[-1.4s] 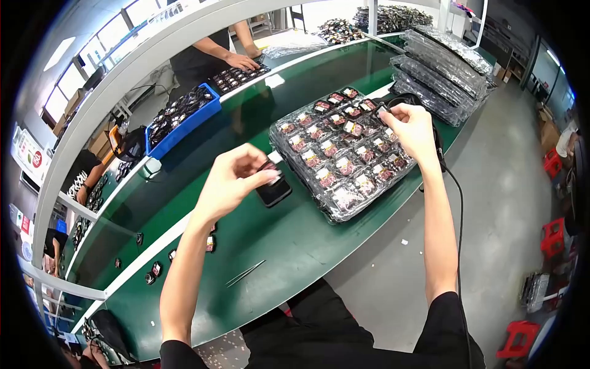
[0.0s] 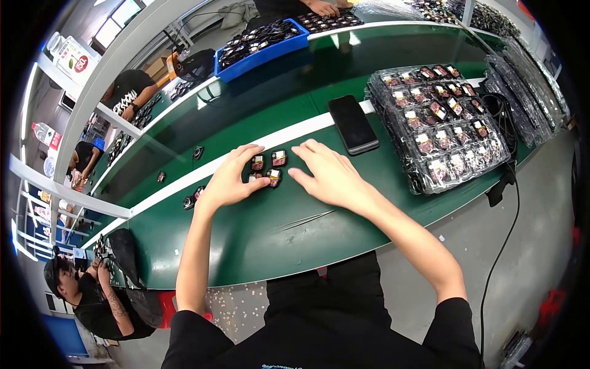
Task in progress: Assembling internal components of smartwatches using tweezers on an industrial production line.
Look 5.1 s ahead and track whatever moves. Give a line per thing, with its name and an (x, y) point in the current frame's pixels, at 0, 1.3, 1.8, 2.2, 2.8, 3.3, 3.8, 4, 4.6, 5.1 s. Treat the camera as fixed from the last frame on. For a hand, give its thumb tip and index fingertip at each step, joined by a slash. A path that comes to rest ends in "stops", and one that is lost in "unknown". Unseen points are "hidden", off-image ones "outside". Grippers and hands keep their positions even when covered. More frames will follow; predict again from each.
open black smartwatch case: (258, 162) (252, 178) (252, 178) (361, 148) (452, 126) (405, 110) (399, 108) (400, 113) (462, 147) (501, 148)
open black smartwatch case: (274, 177) (277, 182) (437, 134) (496, 121) (482, 106) (462, 105) (458, 103) hidden hidden hidden
left hand: (265, 182)/(262, 149) (251, 192)/(254, 166) (256, 193)/(257, 170) (360, 171)/(370, 136) (452, 142)/(446, 117) (413, 130)/(404, 101) (406, 127)/(397, 101) (406, 132)/(400, 105) (464, 169)/(467, 134) (493, 171)/(491, 145)
right hand: (293, 171)/(298, 149) (275, 195)/(280, 175) (427, 151)/(438, 119) (490, 131)/(495, 116) (483, 121)/(474, 94) (450, 108)/(453, 95) (445, 105)/(449, 101) (429, 120)/(434, 110) (477, 151)/(473, 147) (508, 142)/(508, 137)

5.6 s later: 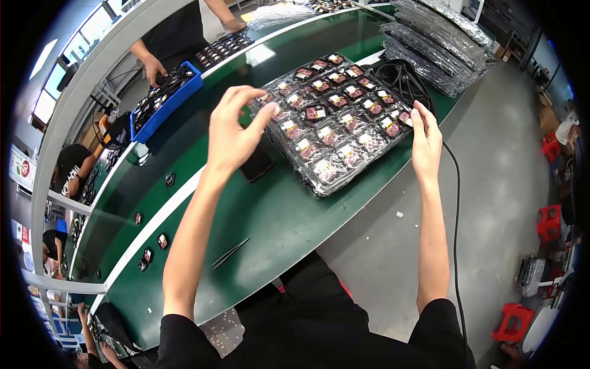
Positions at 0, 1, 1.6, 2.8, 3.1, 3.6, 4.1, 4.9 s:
metal tweezers: (230, 253) (231, 245) (214, 196) (212, 216) (207, 230) (204, 235) stops
open black smartwatch case: (170, 179) (169, 199) (188, 243) (182, 248) (179, 252) stops
open black smartwatch case: (138, 218) (138, 218) (138, 218) (138, 218) (145, 206) (151, 232) (160, 246) (160, 246)
left hand: (274, 108)/(264, 96) (187, 200)/(182, 180) (212, 249)/(201, 225) (202, 252)/(191, 233) (164, 198)/(154, 188) (170, 231)/(166, 217) (110, 256)/(98, 259) (151, 276)/(142, 259)
right hand: (414, 112)/(416, 102) (241, 248)/(233, 243) (214, 199)/(216, 198) (217, 219)/(216, 218) (209, 248)/(205, 228) (218, 242)/(195, 229) (212, 248)/(191, 234) (211, 253)/(202, 238)

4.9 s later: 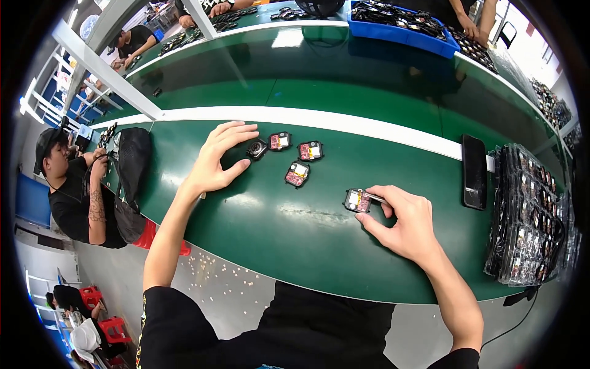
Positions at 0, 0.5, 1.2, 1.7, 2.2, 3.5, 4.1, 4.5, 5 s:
metal tweezers: (376, 198) (381, 198) (393, 209) (398, 194) (400, 214) (395, 212) (400, 213) (400, 216) (398, 219)
open black smartwatch case: (358, 201) (360, 200) (375, 210) (355, 207) (370, 210) (371, 205) (368, 208) (367, 211) (365, 213)
left hand: (245, 159)/(254, 134) (247, 140)/(255, 127) (366, 226)/(377, 195) (346, 220)/(363, 194) (360, 225)/(371, 196) (360, 221)/(370, 192) (353, 224)/(367, 194) (357, 223)/(368, 199) (355, 227)/(368, 201)
right hand: (364, 217)/(371, 194) (367, 217)/(375, 194) (382, 225)/(385, 200) (396, 195)/(393, 190) (393, 214)/(392, 206) (396, 214)/(395, 201) (397, 214)/(396, 207) (397, 216)/(395, 211) (394, 218)/(393, 213)

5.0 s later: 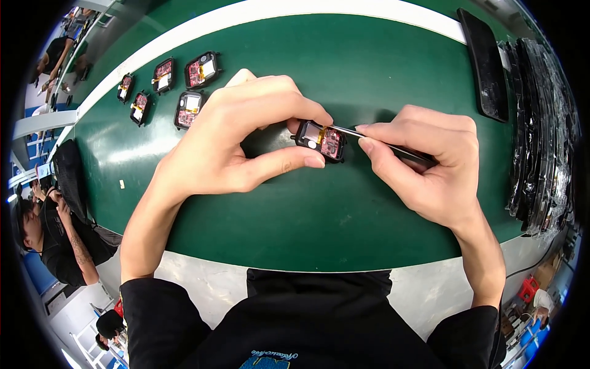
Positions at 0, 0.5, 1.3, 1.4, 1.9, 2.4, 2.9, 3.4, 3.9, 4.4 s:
metal tweezers: (380, 143) (389, 120) (358, 135) (409, 154) hidden (561, 183) (353, 96) (369, 140) (362, 137) (366, 142)
open black smartwatch case: (320, 141) (321, 136) (346, 153) (395, 173) (570, 197) hidden hidden hidden hidden hidden
open black smartwatch case: (202, 70) (202, 70) (202, 70) (205, 70) (219, 68) (290, 124) (289, 140) (308, 135) stops
left hand: (308, 169)/(321, 121) (311, 166)/(328, 114) (267, 142)/(284, 88) (242, 115)/(241, 61) (228, 82)/(232, 51) (322, 146)/(311, 101) (286, 168)/(301, 117) (304, 168)/(315, 110) (301, 165)/(313, 107) (302, 156)/(310, 108)
right hand: (372, 142)/(368, 134) (380, 129)/(378, 118) (350, 178)/(373, 137) (391, 193)/(426, 155) (566, 188)/(569, 192) (554, 189)/(557, 155) (354, 114)/(345, 91) (368, 143)/(359, 129) (358, 140)/(352, 127) (360, 137)/(351, 119)

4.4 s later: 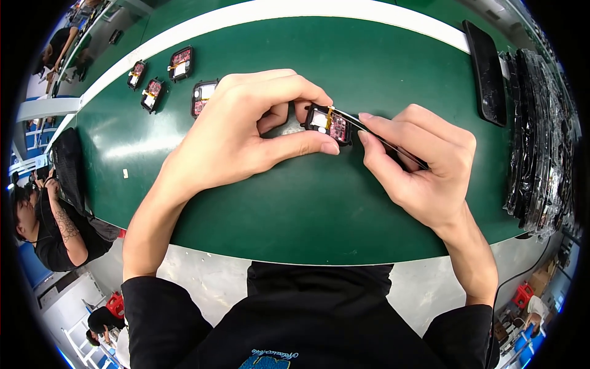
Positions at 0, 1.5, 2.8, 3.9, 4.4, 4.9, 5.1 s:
metal tweezers: (378, 138) (374, 144) (366, 151) (554, 234) (413, 146) (386, 136) (374, 138)
open black smartwatch case: (328, 125) (320, 139) (338, 159) (558, 222) (568, 231) hidden hidden
open black smartwatch case: (205, 98) (205, 98) hidden (302, 124) (314, 131) (325, 133) (327, 130)
left hand: (316, 151)/(326, 104) (311, 164)/(325, 121) (259, 150)/(283, 90) (281, 152)/(290, 99) (293, 154)/(300, 106) (312, 161)/(325, 112) (313, 160)/(327, 109)
right hand: (372, 134)/(366, 116) (369, 145)/(365, 135) (349, 174)/(358, 139) (549, 219)/(558, 220) (415, 165)/(415, 140) (380, 135)/(375, 125) (370, 140)/(364, 130)

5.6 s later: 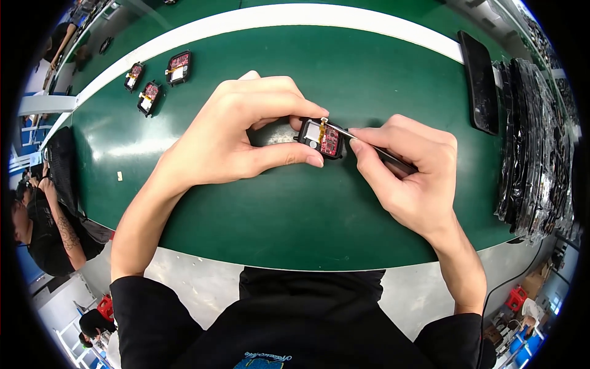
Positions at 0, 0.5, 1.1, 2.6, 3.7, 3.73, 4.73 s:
metal tweezers: (367, 145) (367, 144) (368, 151) (367, 158) (365, 157) (370, 154) (493, 178)
open black smartwatch case: (321, 138) (323, 134) (314, 144) (317, 149) (316, 142) (316, 143) (474, 184)
left hand: (310, 167)/(320, 119) (309, 163)/(322, 114) (294, 175)/(318, 123) (299, 176)/(317, 134) (301, 169)/(323, 126) (301, 169)/(322, 126) outside
right hand: (361, 146)/(355, 134) (363, 146)/(360, 128) (358, 151)/(351, 137) (361, 156)/(356, 146) (360, 156)/(356, 144) (361, 154)/(358, 142) (455, 209)/(499, 173)

